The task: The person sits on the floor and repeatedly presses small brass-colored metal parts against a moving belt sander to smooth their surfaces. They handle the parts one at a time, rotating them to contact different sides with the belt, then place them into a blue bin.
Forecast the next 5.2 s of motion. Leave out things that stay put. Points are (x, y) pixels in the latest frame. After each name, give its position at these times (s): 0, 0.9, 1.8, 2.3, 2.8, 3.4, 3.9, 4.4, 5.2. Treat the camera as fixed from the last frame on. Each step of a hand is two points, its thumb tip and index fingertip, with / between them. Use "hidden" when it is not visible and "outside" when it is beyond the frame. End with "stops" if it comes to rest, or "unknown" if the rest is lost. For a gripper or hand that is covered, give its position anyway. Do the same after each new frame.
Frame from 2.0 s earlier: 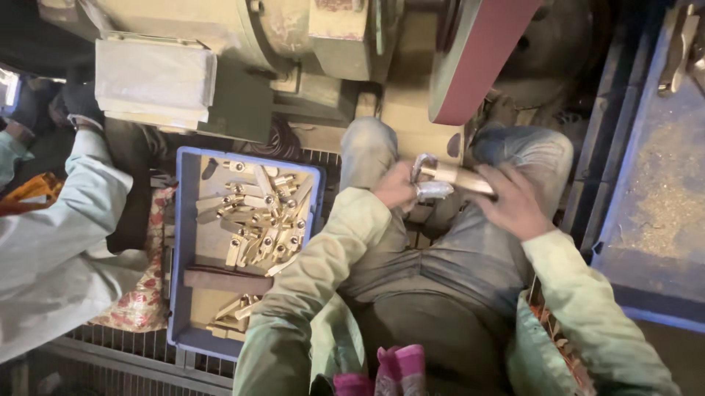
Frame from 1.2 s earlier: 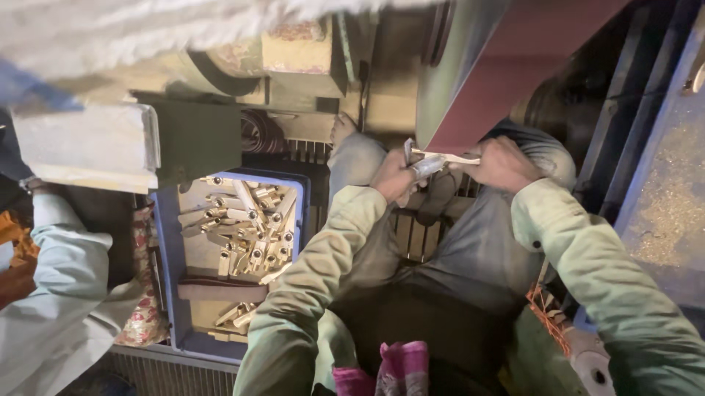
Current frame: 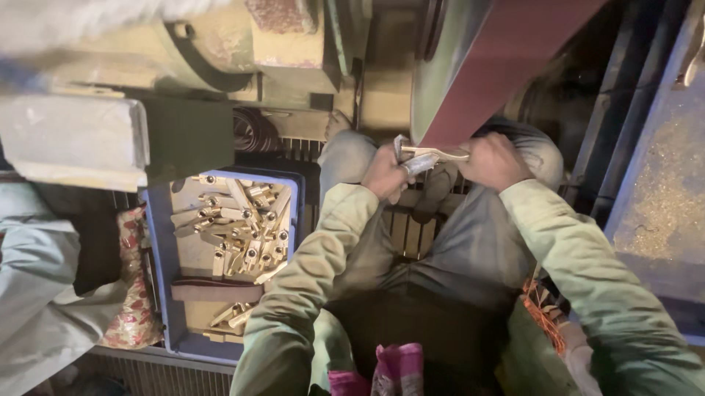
brass lever handle: (436, 153) (446, 153) (456, 148) (452, 145) (451, 183) (457, 163) (457, 151) (445, 150) (451, 205)
left hand: (417, 166)/(422, 160) (424, 169)/(428, 149) (424, 162)/(427, 152) (424, 156)/(424, 148) (425, 185)/(420, 158) (412, 169)/(423, 161) (433, 156)/(430, 146) (423, 158)/(423, 147) (432, 232)/(431, 194)
right hand: (451, 158)/(453, 144) (469, 164)/(466, 144) (465, 158)/(461, 156) (461, 151)/(464, 141) (465, 209)/(472, 182) (470, 189)/(483, 186) (462, 164)/(465, 159) (453, 158)/(458, 147) (466, 222)/(465, 203)

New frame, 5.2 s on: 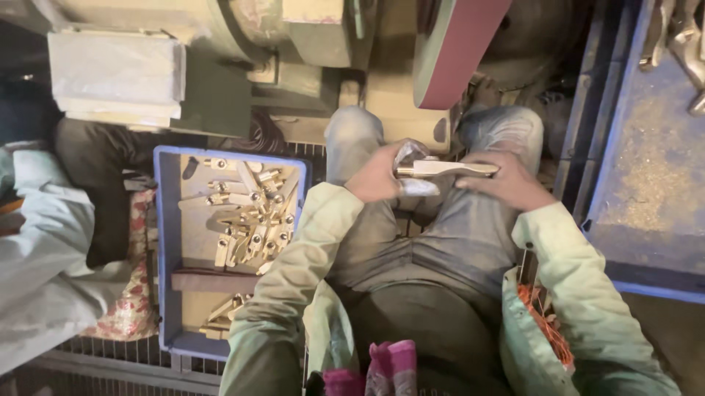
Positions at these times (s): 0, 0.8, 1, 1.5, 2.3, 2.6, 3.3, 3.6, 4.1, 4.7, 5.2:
brass lever handle: (445, 168) (398, 121) (400, 120) (401, 120) (411, 159) (410, 157) (403, 134) (399, 122) (399, 119) (399, 119) (401, 110)
left hand: (428, 190)/(426, 156) (376, 136)/(374, 126) (381, 132)/(380, 121) (389, 127)/(389, 116) (397, 185)/(391, 164) (403, 181)/(393, 159) (388, 150)/(377, 135) (380, 133)/(374, 114) (396, 127)/(381, 113) (381, 130)/(386, 107) (390, 124)/(384, 108)
right hand: (460, 187)/(459, 171) (410, 123)/(406, 120) (413, 121)/(411, 121) (416, 119)/(413, 120) (446, 157)/(449, 139) (449, 146)/(444, 159) (421, 137)/(417, 130) (411, 127)/(406, 126) (415, 123)/(411, 120) (419, 120)/(417, 115) (413, 118)/(407, 115)

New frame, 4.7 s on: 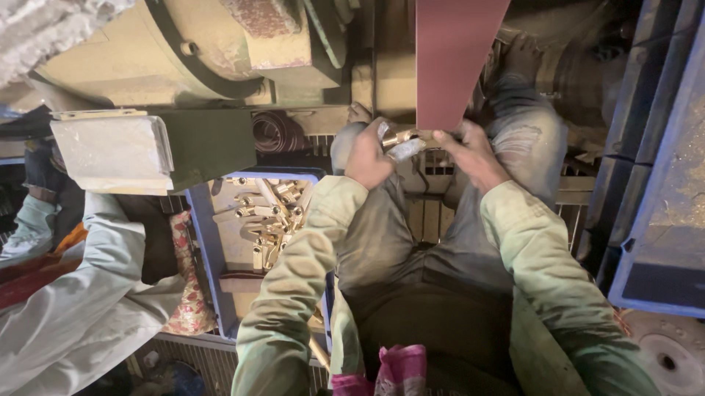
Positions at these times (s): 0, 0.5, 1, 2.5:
brass lever handle: (412, 134) (411, 128) (305, 165) hidden
brass lever handle: outside outside outside (462, 169)
left hand: (391, 151)/(394, 125) (397, 151)/(389, 134) (299, 217)/(286, 193) (430, 186)/(434, 171)
right hand: (436, 132)/(434, 123) (427, 131)/(422, 126) (607, 111)/(619, 115) (486, 181)/(486, 170)

